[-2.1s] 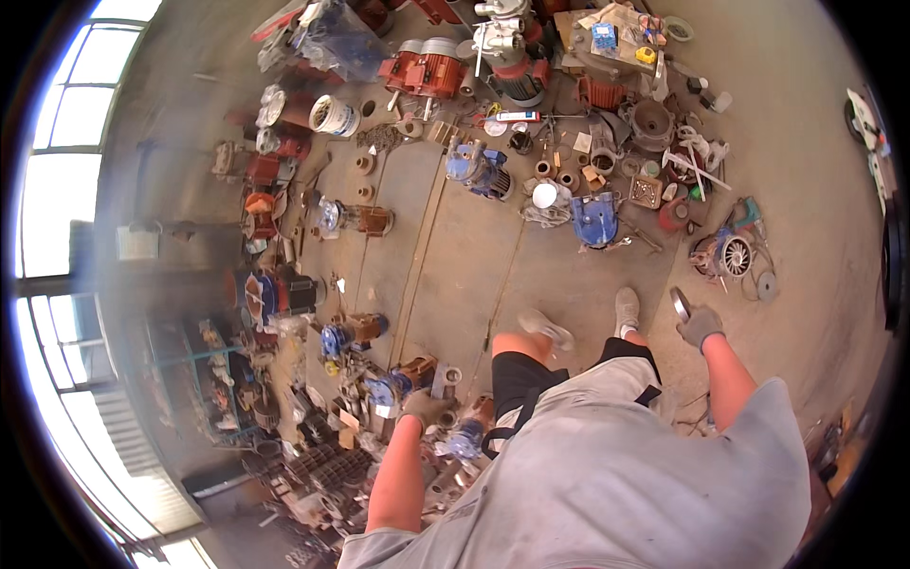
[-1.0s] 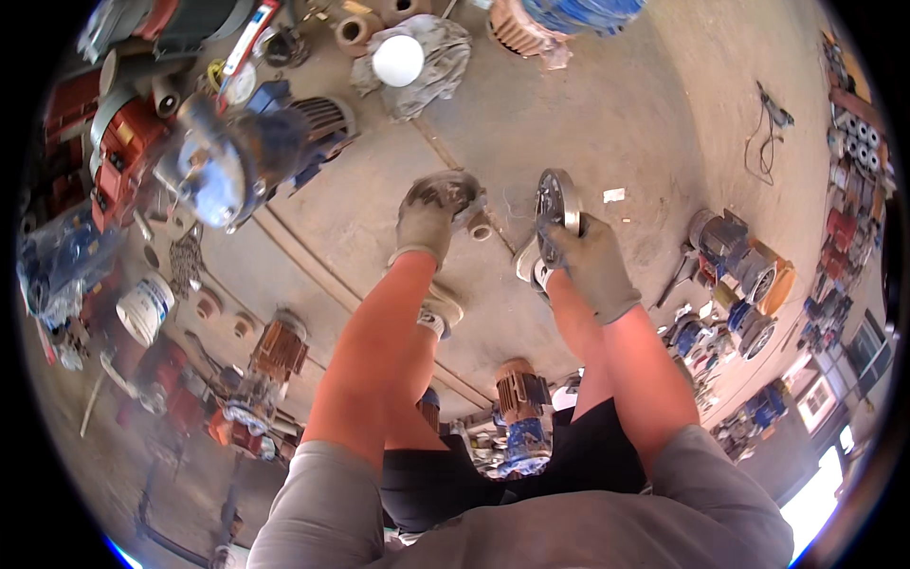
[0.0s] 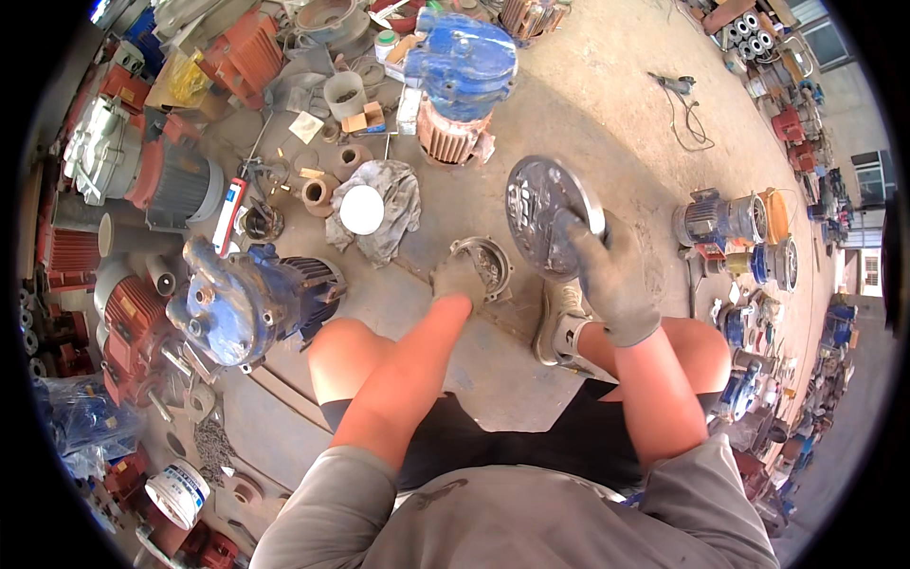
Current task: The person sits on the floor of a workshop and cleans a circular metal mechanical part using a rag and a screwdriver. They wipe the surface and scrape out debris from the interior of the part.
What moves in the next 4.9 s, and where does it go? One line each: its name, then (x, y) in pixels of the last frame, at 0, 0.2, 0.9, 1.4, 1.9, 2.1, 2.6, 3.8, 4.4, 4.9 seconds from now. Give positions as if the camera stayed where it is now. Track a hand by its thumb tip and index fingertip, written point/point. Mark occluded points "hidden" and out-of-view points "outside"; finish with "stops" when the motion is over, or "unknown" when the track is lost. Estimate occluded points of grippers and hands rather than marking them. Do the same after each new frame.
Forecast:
round metal valve plate: (553, 216) (508, 253) (548, 325) (524, 257) (405, 314) (386, 323) (424, 348) (389, 311) (330, 326) (326, 339)
round metal pump cover with lugs: (481, 269) (460, 273) (473, 278) stops
dirty gray rag: (381, 211) (381, 211) (381, 211) (381, 211) (381, 211) (381, 211) (383, 198) (208, 69) (409, 229) (433, 225)
left hand: (481, 282)/(469, 260) (473, 280)/(456, 256) (452, 290)/(450, 279) (472, 240)/(492, 225) (407, 304)/(407, 306) (394, 325)/(382, 325) (435, 349)/(430, 351) (393, 312)/(392, 301) (331, 339)/(319, 320) (325, 371)/(302, 352)
right hand: (566, 224)/(567, 215) (533, 287)/(542, 260) (567, 353)/(570, 339) (573, 254)/(553, 236) (449, 233)/(460, 229) (406, 227)/(422, 198) (409, 186)/(399, 168) unknown

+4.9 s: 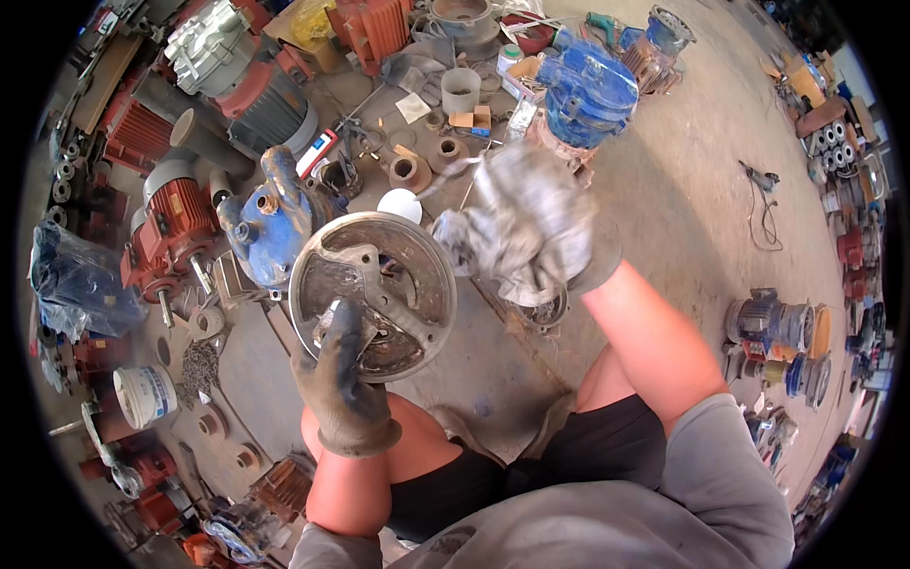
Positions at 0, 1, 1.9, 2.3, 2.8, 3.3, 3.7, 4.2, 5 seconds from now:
round metal valve plate: (373, 296) (431, 290) (513, 383) (446, 307) (428, 288) (456, 304) (467, 342) (443, 250) (464, 314)
dirty gray rag: (522, 220) outside (529, 363) (572, 386) (535, 405) (561, 357) (545, 368) (650, 528) (597, 495)
left hand: (357, 329)/(341, 299) (400, 318)/(395, 283) (501, 383)/(504, 326) (420, 314)/(426, 283) (401, 302)/(408, 270) (441, 319)/(447, 294) (434, 303)/(457, 291) (386, 274)/(440, 233) (351, 275)/(440, 250)
right hand: (479, 251)/(468, 220) (521, 243)/(505, 208) (488, 345)/(460, 327) (521, 288)/(504, 262) (527, 259)/(499, 228) (517, 266)/(490, 233) (497, 272)/(467, 260) (531, 249)/(525, 201) (525, 262)/(503, 239)

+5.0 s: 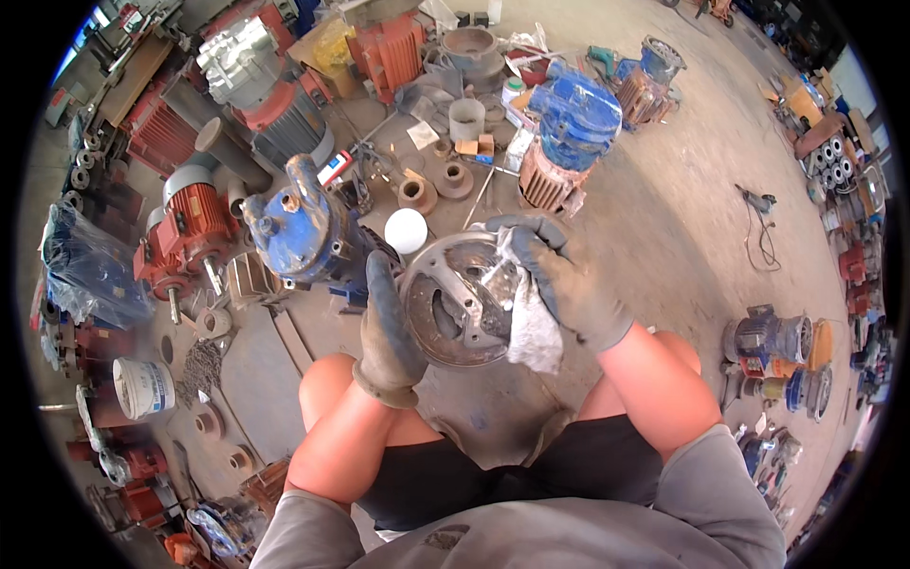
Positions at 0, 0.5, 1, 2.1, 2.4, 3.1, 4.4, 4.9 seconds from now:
round metal valve plate: (464, 297) (491, 346) (471, 326) (446, 304) (434, 302) (419, 290) (410, 285) (426, 284)
dirty gray rag: (530, 316) (538, 333) (539, 314) (491, 337) (502, 301) (462, 370) (483, 308) (476, 339)
left hand: (369, 253)/(446, 243) (414, 263)/(482, 275) (370, 255)/(464, 270) (400, 258)/(412, 247) (406, 268)/(415, 259) (381, 257)/(396, 243) (330, 270)/(356, 245) (354, 259)/(384, 242)
right hand: (517, 250)/(500, 233) (476, 317)/(458, 296) (500, 288)/(473, 265) (496, 283)/(488, 282) (496, 284)/(496, 257) (456, 356)/(439, 328) (490, 315)/(485, 281) (501, 282)/(467, 285)

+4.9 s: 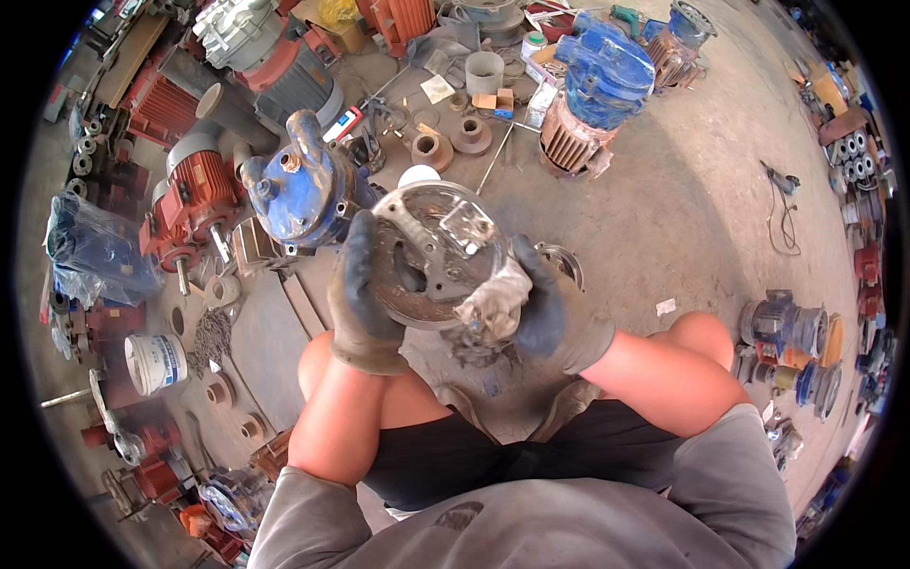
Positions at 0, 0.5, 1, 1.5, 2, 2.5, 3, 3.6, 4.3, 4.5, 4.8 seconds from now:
round metal valve plate: (432, 255) (451, 252) (413, 257) (398, 262) (273, 166) (285, 176) (286, 165) (264, 173) stops
dirty gray rag: (488, 313) (496, 334) (474, 255) (484, 253) (522, 246) (529, 248) (531, 245) (538, 291) (592, 297) (618, 280) (648, 267)
left hand: (352, 226)/(385, 206) (343, 200)/(411, 185) (326, 219)/(434, 185) (349, 264)/(395, 180) (311, 184)/(243, 114) (324, 188)/(265, 115) (320, 189)/(261, 109) (568, 317)/(565, 289) (546, 360)/(522, 322) (527, 338)/(505, 308) (505, 267)/(487, 257)
right hand: (517, 250)/(479, 252) (512, 301)/(490, 257) (460, 337)/(448, 283) (499, 225)/(489, 191) (545, 218)/(538, 183) (560, 224)/(552, 192) (558, 218)/(554, 180) (579, 269)/(562, 232) (638, 227)/(641, 226) (643, 210)/(650, 191) (660, 226)/(661, 226)

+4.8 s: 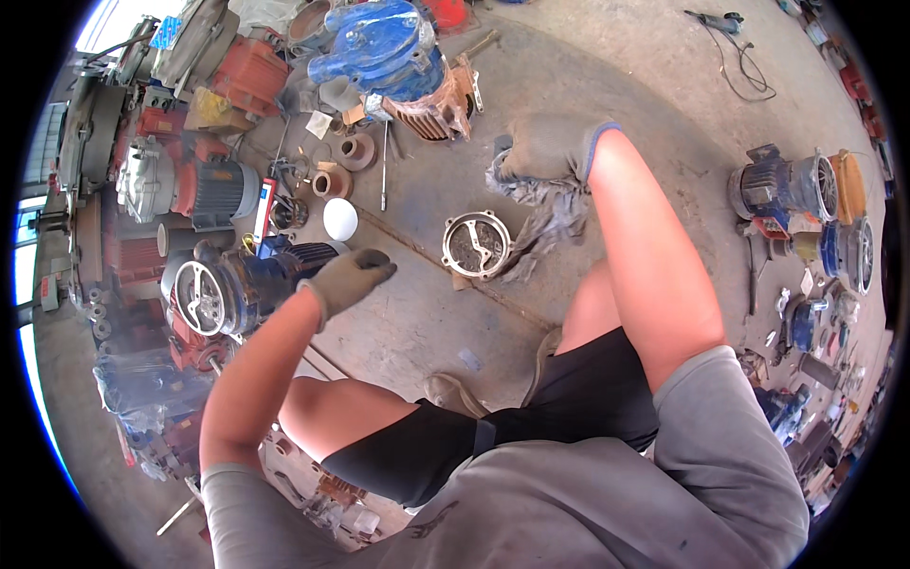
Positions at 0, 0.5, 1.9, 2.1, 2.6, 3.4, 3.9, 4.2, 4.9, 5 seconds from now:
round metal pump cover with lugs: (476, 245) (476, 245) (486, 248) (487, 243) (485, 243) (482, 251) (489, 247) (484, 246) (456, 232) (456, 234)
dirty gray rag: (540, 206) (507, 194) (522, 194) (522, 194) (522, 194) (498, 202) (493, 207) (510, 195) (466, 189) (466, 189)
left hand: (391, 273)/(385, 265) (421, 273)/(415, 262) (481, 285)/(470, 257) (483, 285)/(472, 251) (481, 283)/(471, 257) (479, 288)/(467, 256) (479, 282)/(468, 254) (479, 271)/(482, 260) (457, 256)/(461, 242) (460, 254)/(461, 245)
right hand: (498, 172)/(516, 164) (483, 185)/(485, 175) (505, 275)/(509, 274) (479, 273)/(482, 273) (481, 269)/(485, 273) (475, 247)/(475, 248) (526, 203)/(517, 199) (558, 192)/(565, 186) (472, 214)/(485, 208) (481, 227)/(494, 224)

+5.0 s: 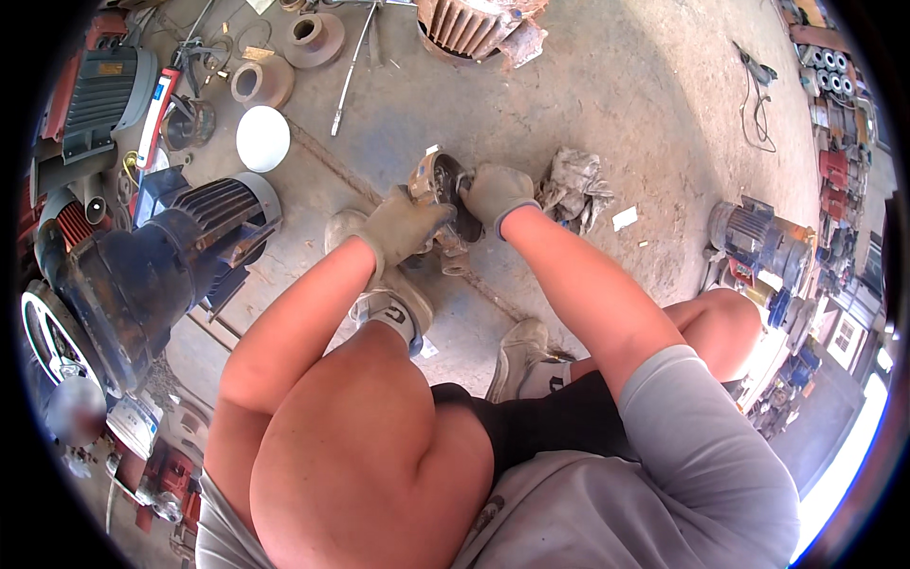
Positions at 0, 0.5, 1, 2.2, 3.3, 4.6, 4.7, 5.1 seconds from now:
round metal pump cover with lugs: (445, 198) (448, 203) (445, 200) (437, 211) (433, 211) stops
dirty gray rag: (574, 186) (574, 186) (574, 186) (538, 217) (564, 216) (553, 218) (547, 218) (541, 222)
left hand: (449, 229)/(444, 211) (465, 208)/(420, 205) (468, 213)/(421, 201) (435, 220)/(415, 198) (413, 218)/(401, 203) stops
right hand: (469, 188)/(483, 186) (458, 173)/(469, 160) (458, 230)/(464, 228) (469, 259)/(466, 257) (443, 201)/(446, 180) (456, 234)/(445, 222) (459, 246)/(448, 236) (454, 258)/(440, 249)

